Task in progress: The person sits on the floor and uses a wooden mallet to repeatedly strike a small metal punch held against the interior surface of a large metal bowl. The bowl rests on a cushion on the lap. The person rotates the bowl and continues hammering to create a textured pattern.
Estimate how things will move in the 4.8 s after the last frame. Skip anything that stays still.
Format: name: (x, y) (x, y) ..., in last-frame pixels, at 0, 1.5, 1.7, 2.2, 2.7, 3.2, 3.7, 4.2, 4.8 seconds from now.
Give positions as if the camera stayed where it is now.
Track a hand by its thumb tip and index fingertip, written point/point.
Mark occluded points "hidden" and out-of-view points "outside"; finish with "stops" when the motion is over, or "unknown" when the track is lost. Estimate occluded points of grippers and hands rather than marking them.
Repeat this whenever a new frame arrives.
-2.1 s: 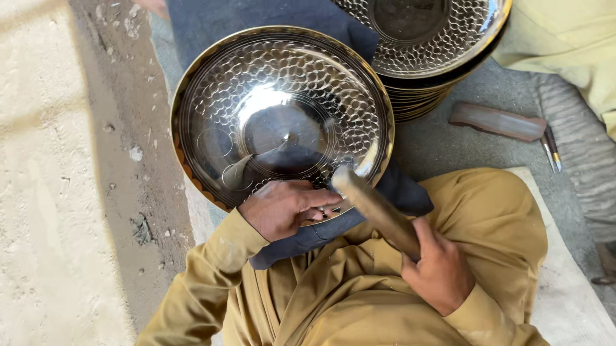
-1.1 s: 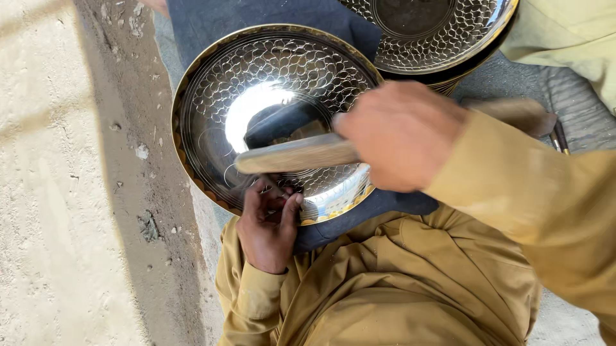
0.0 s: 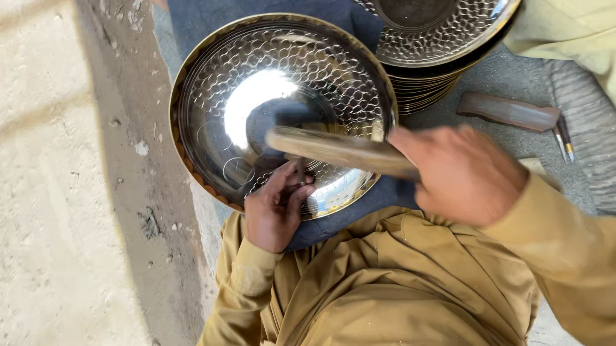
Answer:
wooden mallet: (371, 157) (339, 103) (353, 127) (406, 189) (406, 150) (319, 121) (386, 112) (375, 127) (422, 213)
small metal punch: (300, 172) (287, 172) (294, 174) (340, 181) (304, 169) (277, 183) (287, 182) (307, 167) (352, 194)
left hand: (307, 190)/(293, 161) (309, 190)/(291, 166) (312, 193)/(299, 168) (330, 199)/(341, 172) (322, 194)/(313, 164) (310, 192)/(291, 186) (315, 186)/(289, 180) (325, 188)/(315, 162) (337, 207)/(358, 185)
right hand: (411, 173)/(393, 135) (410, 136)/(388, 106) (416, 156)/(397, 130) (427, 225)/(438, 195) (426, 195)/(440, 165) (358, 135)/(339, 117) (355, 117)/(360, 107) (429, 146)/(401, 113) (424, 242)/(435, 207)

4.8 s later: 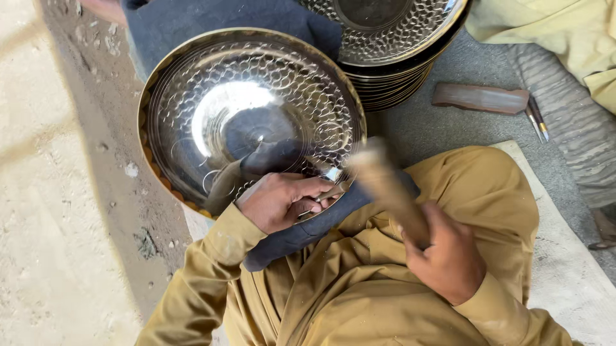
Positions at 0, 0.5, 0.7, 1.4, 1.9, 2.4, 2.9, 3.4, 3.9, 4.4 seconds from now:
wooden mallet: (399, 207) (377, 168) (348, 118) (321, 132) (349, 162) (347, 138) (326, 112) (326, 124) (324, 103) (361, 146)
small metal punch: (329, 193) (245, 194) (209, 195) (254, 176) (287, 176) (283, 174) (261, 177) (251, 185) (253, 189) (290, 166)
large patterned metal bowl: (252, 127) (254, 130) (245, 138) (256, 128) (259, 125) (254, 122) (257, 127) (256, 127) (247, 127) (252, 124)
left hand: (315, 207)/(333, 184) (289, 197)/(283, 169) (238, 207)/(210, 181) (273, 196)/(253, 165) (285, 200)/(284, 167) (276, 196)/(280, 162) (283, 199)/(258, 172) (280, 196)/(252, 179) (279, 194)/(250, 186) (296, 192)/(288, 161)
right hand: (405, 235)/(412, 199) (383, 203)/(399, 178) (354, 166)/(366, 132) (356, 164)/(346, 118) (389, 188)/(373, 152) (383, 188)/(380, 153) (362, 160)/(360, 121) (336, 133)/(315, 119) (290, 119)/(289, 109) (411, 177)/(393, 141)

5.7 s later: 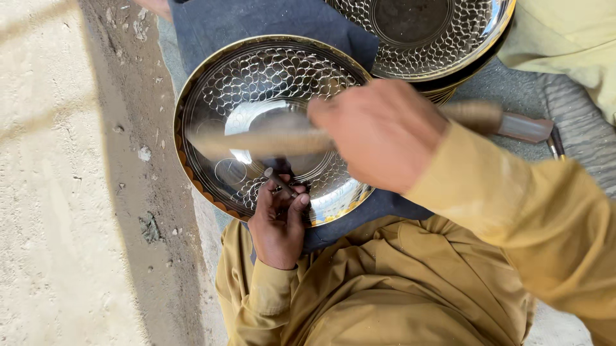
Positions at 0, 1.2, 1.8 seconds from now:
wooden mallet: (332, 135) (368, 127) (406, 218)
small metal punch: (280, 184) (303, 174) (354, 203)
left hand: (303, 197)/(284, 179) (318, 193)/(306, 166) (337, 214)/(363, 193)
right hand: (347, 137)/(328, 120) (422, 153)/(403, 129) (426, 248)/(437, 231)

